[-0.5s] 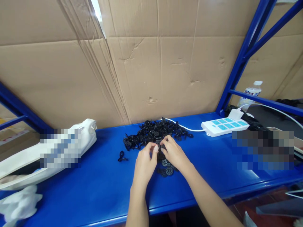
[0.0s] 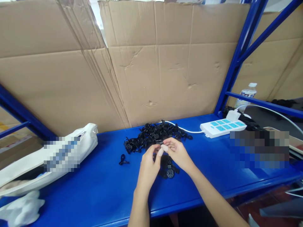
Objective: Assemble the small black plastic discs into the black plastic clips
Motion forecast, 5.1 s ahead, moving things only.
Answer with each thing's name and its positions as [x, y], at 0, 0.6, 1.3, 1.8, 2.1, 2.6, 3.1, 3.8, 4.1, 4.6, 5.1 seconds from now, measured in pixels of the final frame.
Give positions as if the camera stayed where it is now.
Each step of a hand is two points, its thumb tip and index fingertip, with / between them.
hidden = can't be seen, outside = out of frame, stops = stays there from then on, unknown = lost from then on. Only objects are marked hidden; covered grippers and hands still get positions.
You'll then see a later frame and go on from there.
black plastic clip: hidden hidden hidden [173, 137] [176, 133] [160, 145] [163, 148] [165, 147] [165, 147] [162, 147] [157, 146]
small black plastic disc: hidden hidden hidden hidden hidden [158, 148] [165, 150] [166, 150] [167, 150] [162, 150] [158, 147]
left hand: [162, 149]/[163, 147] [157, 147]/[160, 145] [151, 148]/[152, 144] [151, 149]/[153, 146] [154, 148]/[155, 143] [159, 146]/[161, 145] [165, 150]/[163, 151] [165, 150]/[167, 161] [165, 150]/[166, 162] [158, 147]/[161, 158] [161, 153]/[163, 159]
right hand: [162, 146]/[163, 144] [163, 147]/[162, 145] [171, 146]/[167, 144] [171, 135]/[171, 136] [173, 132]/[171, 133] [165, 148]/[157, 146] [169, 147]/[168, 153] [169, 148]/[169, 155] [169, 147]/[171, 157] [166, 149]/[169, 157] [160, 141]/[160, 145]

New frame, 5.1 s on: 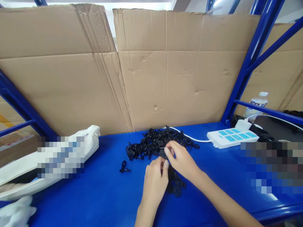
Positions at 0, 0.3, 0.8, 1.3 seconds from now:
black plastic clip: hidden [148, 152] [165, 150] [170, 158]
left hand: [167, 161]/[168, 168] [167, 165]/[170, 167] [161, 156]/[165, 160] [170, 156]/[173, 158]
right hand: [166, 148]/[166, 153] [145, 148]/[144, 143] [168, 146]/[165, 148] [176, 161]/[167, 159]

